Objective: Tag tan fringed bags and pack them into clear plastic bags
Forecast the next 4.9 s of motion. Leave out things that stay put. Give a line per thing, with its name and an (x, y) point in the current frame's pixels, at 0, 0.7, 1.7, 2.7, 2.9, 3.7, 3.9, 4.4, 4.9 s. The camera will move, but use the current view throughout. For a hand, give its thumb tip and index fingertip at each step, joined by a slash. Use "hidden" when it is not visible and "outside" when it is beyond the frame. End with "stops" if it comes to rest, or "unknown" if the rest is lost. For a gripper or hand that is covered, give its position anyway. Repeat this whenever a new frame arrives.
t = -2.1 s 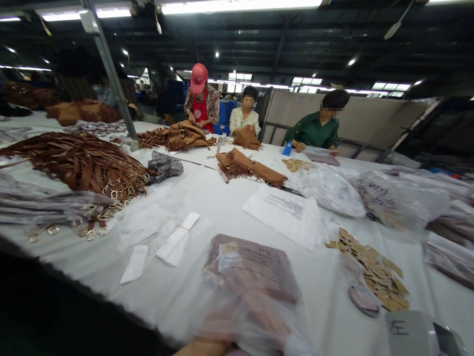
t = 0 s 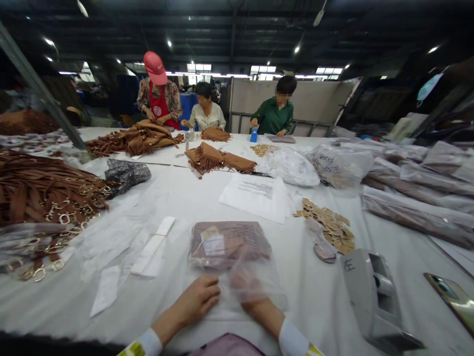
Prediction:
tan fringed bag with tags: (230, 243) (233, 246) (232, 271) stops
clear plastic bag: (232, 265) (234, 267) (233, 268) (234, 272) (232, 272) (233, 281) (234, 287) (233, 278) (229, 279)
left hand: (215, 292)/(219, 293) (256, 271)/(260, 263) (180, 292)/(200, 275) (191, 276)/(192, 285) (189, 266)/(189, 276) (182, 311)/(194, 281) (186, 307)/(205, 301) (190, 290)/(194, 294) (178, 280)/(180, 288)

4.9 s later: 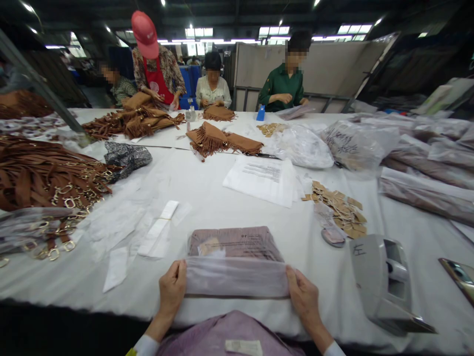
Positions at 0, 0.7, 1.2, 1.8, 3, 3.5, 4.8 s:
strip of clear tape: hidden hidden hidden hidden (425, 350) (324, 295) (257, 266)
left hand: (183, 263)/(186, 270) (182, 272)/(184, 275) (253, 290)/(263, 274) (259, 298)/(266, 277) (256, 297)/(265, 279) (257, 297)/(265, 275) (258, 299)/(265, 274)
right hand: (288, 268)/(284, 275) (281, 263)/(283, 272) (281, 264)/(284, 256) (359, 285)/(357, 277) (427, 349)/(411, 353) (330, 295)/(326, 301) (260, 257)/(262, 269)

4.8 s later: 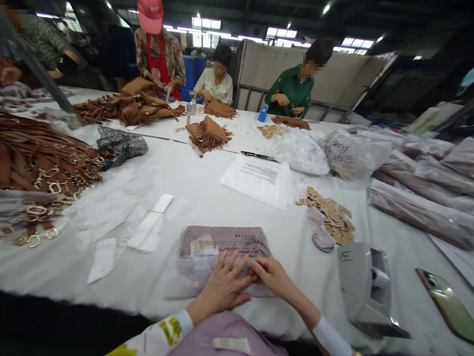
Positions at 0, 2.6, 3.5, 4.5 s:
strip of clear tape: hidden (382, 350) (183, 252) (192, 244)
left hand: (249, 297)/(258, 273) (184, 289)/(185, 267) (187, 282)/(182, 258) (186, 282)/(182, 259)
right hand: (254, 257)/(255, 269) (385, 345)/outside (190, 256)/(191, 259) (197, 227)/(203, 219)

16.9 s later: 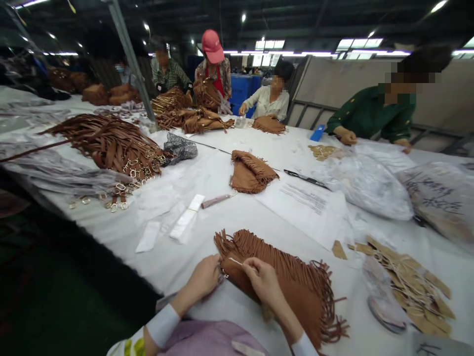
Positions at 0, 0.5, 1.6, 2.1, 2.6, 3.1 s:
kraft paper hang tag with string: (267, 311) (263, 314) (244, 309) (244, 309) (244, 300) (239, 300)
right hand: (246, 265)/(245, 272) (241, 262)/(240, 267) (226, 261)/(225, 266) (225, 262)/(224, 267) (221, 255)/(220, 254) (221, 256)/(218, 260)

